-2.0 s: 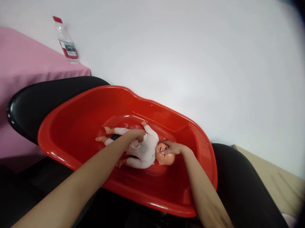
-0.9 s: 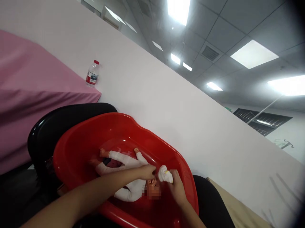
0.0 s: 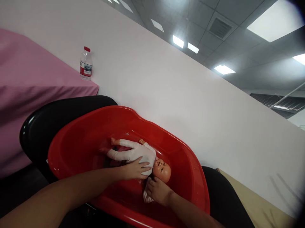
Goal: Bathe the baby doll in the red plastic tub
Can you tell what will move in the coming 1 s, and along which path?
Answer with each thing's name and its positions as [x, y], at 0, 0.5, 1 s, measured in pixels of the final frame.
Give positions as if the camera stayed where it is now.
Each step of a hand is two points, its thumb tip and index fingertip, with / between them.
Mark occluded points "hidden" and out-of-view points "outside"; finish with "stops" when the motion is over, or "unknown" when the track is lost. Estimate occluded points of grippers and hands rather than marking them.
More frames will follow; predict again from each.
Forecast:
small white washcloth: [148, 193] [134, 172] [125, 182]
left hand: [138, 177]/[145, 180] [143, 157]/[148, 155] [141, 153]/[144, 151]
right hand: [148, 196]/[147, 191] [138, 174]/[135, 172] [130, 182]/[125, 183]

